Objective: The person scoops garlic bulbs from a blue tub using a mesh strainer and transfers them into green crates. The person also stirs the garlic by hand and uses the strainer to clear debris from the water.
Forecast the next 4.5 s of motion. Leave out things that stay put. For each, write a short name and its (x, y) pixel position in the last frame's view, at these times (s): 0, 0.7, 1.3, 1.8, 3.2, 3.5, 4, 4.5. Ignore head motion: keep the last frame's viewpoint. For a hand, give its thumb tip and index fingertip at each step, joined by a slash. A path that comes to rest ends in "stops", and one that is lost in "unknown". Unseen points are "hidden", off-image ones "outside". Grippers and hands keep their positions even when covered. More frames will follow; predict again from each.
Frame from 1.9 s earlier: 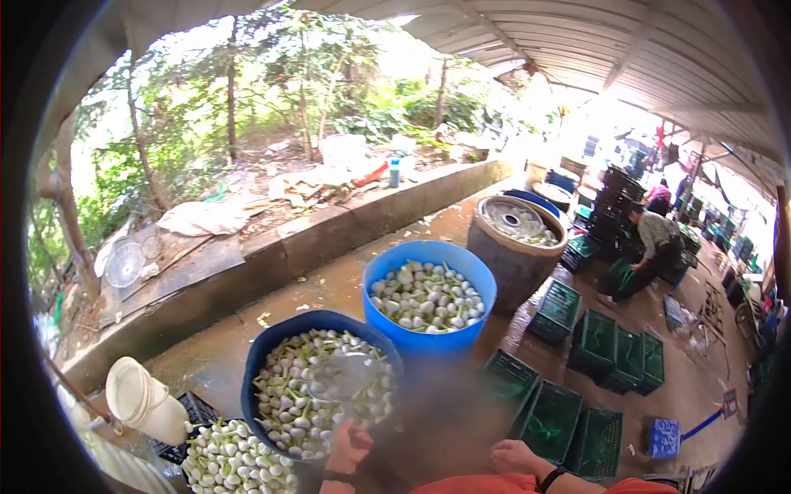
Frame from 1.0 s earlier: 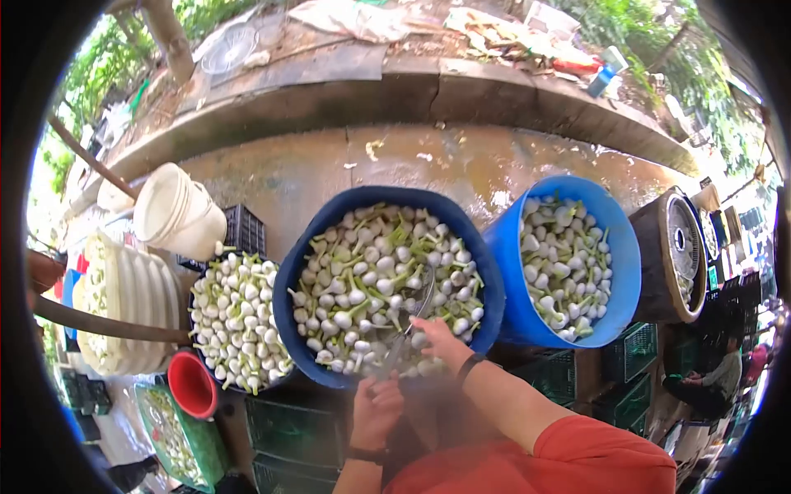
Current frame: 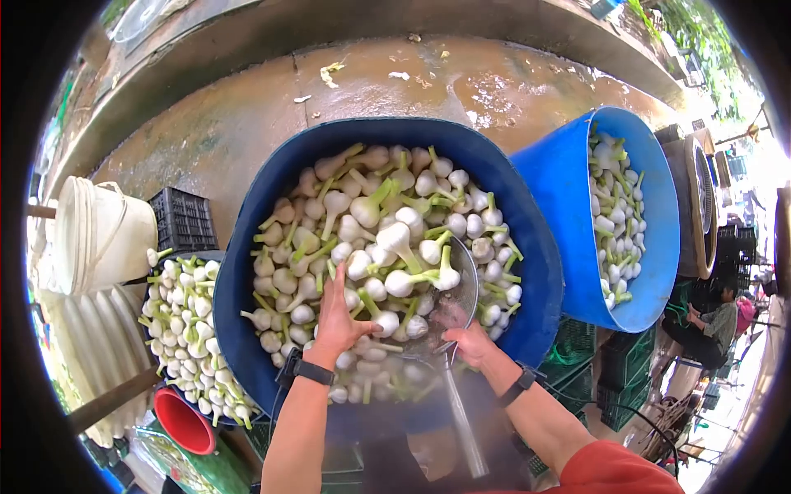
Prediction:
metal mesh strainer: (433, 290) (439, 323) (581, 397) (588, 378) (432, 262) (431, 284) (446, 307) (509, 354)
bunch of garlic bulbs: (395, 266) (392, 272) (456, 326) (548, 349) hidden hidden (554, 333) (554, 333)
bunch of garlic bulbs: hidden hidden hidden hidden (375, 291) (382, 289) (407, 294) (507, 352)
left hand: (377, 328)/(341, 260) (411, 372)/(382, 304) (557, 445)/(582, 412) (591, 430)/(606, 401) (345, 334)/(299, 289) (370, 336)/(330, 282) (388, 337)/(362, 269) (477, 404)/(494, 325)
right hand: (443, 331)/(441, 300) (448, 393)/(453, 346) (573, 450)/(573, 411) (579, 401)/(594, 394) (441, 313)/(440, 294) (444, 336)/(440, 298) (453, 369)/(452, 328) (516, 423)/(510, 370)

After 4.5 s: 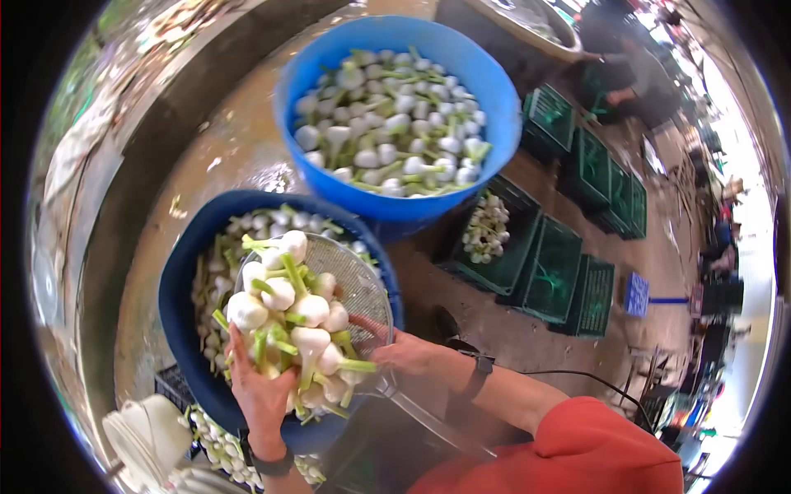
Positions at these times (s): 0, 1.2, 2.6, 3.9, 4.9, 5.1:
metal mesh strainer: (319, 315) (550, 254) (514, 260) (295, 283) (359, 313) (444, 302)
bunch of garlic bulbs: (290, 321) (525, 234) hidden hidden hidden hidden
bunch of garlic bulbs: hidden hidden hidden (306, 296) (327, 306) (380, 292)
left hand: (293, 369)/(233, 321) (516, 250)/(507, 240) (376, 344)/(360, 332) (284, 338)/(272, 324) (326, 383)/(293, 339) (427, 366)/(414, 318)
right hand: (369, 361)/(350, 320) (551, 280)/(557, 270) (548, 312)/(546, 273) (320, 303)/(307, 286) (402, 369)/(387, 321) (476, 361)/(469, 316)

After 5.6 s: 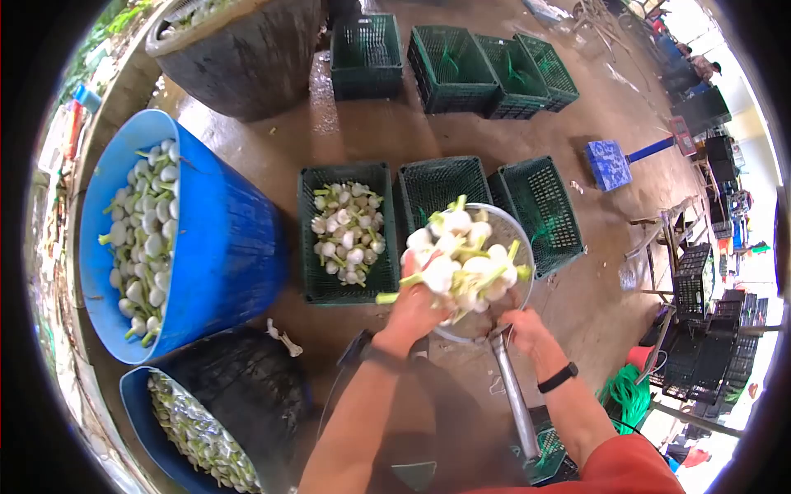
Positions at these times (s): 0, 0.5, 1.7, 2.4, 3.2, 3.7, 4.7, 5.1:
metal mesh strainer: (476, 274) (509, 252) (193, 398) (174, 422) (203, 433) (487, 243) (580, 220) (586, 221)
bunch of garlic bulbs: (460, 262) (438, 216) (438, 216) (438, 216) (438, 216) (438, 216) hidden hidden
bunch of garlic bulbs: hidden hidden (244, 409) (214, 406) (219, 402) (460, 252) (562, 239) (530, 215)
left hand: (453, 312)/(444, 268) (371, 406)/(357, 386) (238, 461)/(230, 464) (202, 461)/(185, 449) (206, 483)/(164, 445) (456, 280)/(431, 245) (580, 229)/(561, 205) (442, 272)/(432, 263)
right hand: (500, 322)/(498, 290) (516, 288)/(523, 261) (200, 398)/(191, 386) (188, 433)/(177, 414) (250, 474)/(227, 432) (509, 287)/(507, 255) (583, 257)/(593, 240) (586, 257)/(600, 239)

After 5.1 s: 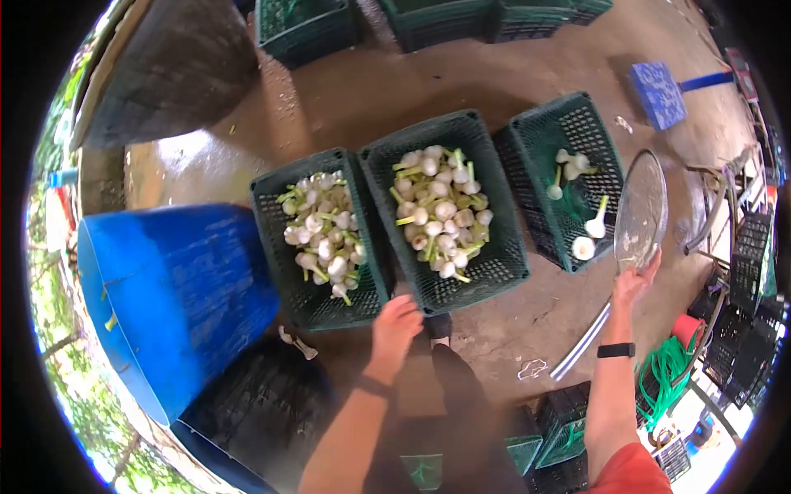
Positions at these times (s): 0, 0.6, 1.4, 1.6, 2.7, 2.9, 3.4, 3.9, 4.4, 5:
metal mesh strainer: (641, 212) (587, 283) (544, 262) (437, 255) (455, 246) (457, 261) (303, 419) (186, 451) (230, 406) (225, 441)
bunch of garlic bulbs: hidden hidden hidden hidden hidden hidden hidden hidden (274, 410) (249, 418)
left hand: (417, 315)/(408, 297) (360, 269)/(348, 240) (313, 375)/(308, 358) (322, 421)/(317, 408) (352, 446)/(347, 433) (344, 467)/(336, 453) (275, 491)/(270, 487) (264, 483)/(274, 479) (262, 459)/(283, 457) (243, 462)/(254, 453)
right hand: (635, 270)/(659, 246) (574, 335)/(600, 312) (543, 341)/(574, 297) (479, 297)/(477, 261) (500, 278)/(495, 245) (507, 285)/(498, 253) (355, 484)/(335, 437) (188, 452)/(173, 446) (237, 412)/(235, 405) (228, 449)/(225, 438)

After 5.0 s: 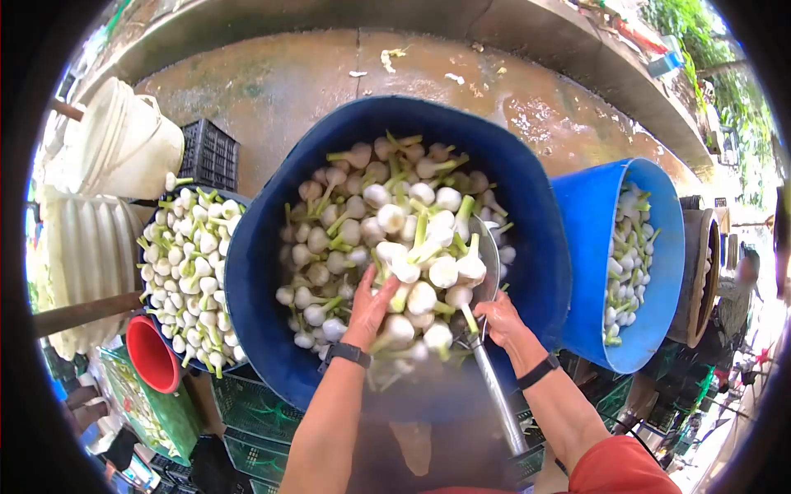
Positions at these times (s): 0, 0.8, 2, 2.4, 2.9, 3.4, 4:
metal mesh strainer: (455, 272) (514, 337) outside outside outside outside (538, 455)
bunch of garlic bulbs: (426, 269) (474, 307) outside (498, 480) (505, 465) stops
left hand: (396, 279)/(375, 267) (513, 385)/(499, 343) outside outside/(516, 490) (509, 484)/(513, 476) (496, 481)/(495, 478) (433, 469)/(433, 464)
right hand: (474, 314)/(469, 285) (509, 408)/(517, 371) outside outside outside outside (522, 487)/(534, 469)

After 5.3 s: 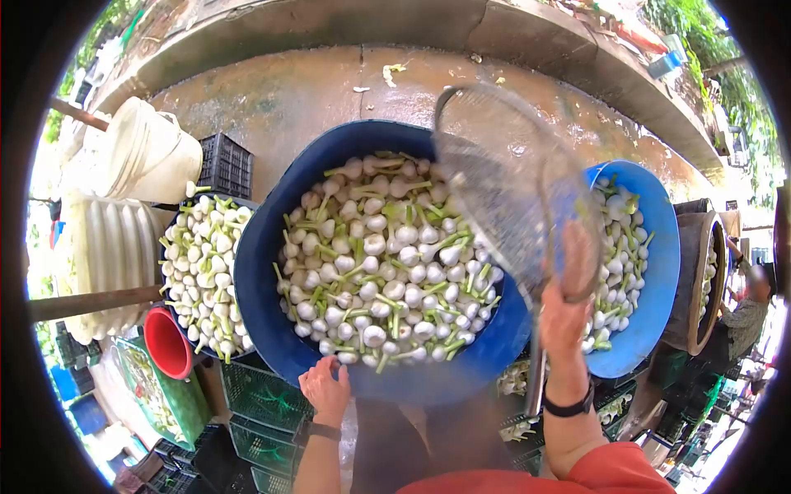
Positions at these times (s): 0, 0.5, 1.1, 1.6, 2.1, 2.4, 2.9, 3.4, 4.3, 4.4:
metal mesh strainer: (517, 191) (449, 254) (421, 278) (441, 291) (386, 334) (264, 399) (249, 408) (284, 333) (434, 254) (422, 268)
bunch of garlic bulbs: hidden hidden (420, 283) (433, 276) (401, 286) (313, 347) (271, 389) (271, 389) (271, 389) hidden
left hand: (340, 367)/(334, 362) (319, 279)/(293, 276) (345, 274)/(340, 274) (375, 298)/(363, 278) (318, 395)/(284, 372) (239, 468)/(228, 446) (257, 452)/(260, 445) (265, 437)/(263, 427) (339, 266)/(317, 268) (348, 268)/(346, 278)
right hand: (546, 294)/(572, 237) (469, 288)/(472, 253) (435, 314)/(434, 290) (463, 349)/(467, 311) (441, 400)/(432, 346) (325, 450)/(306, 407) (273, 415)/(247, 397) (338, 402)/(326, 341) (435, 287)/(433, 276) (418, 286)/(417, 281)

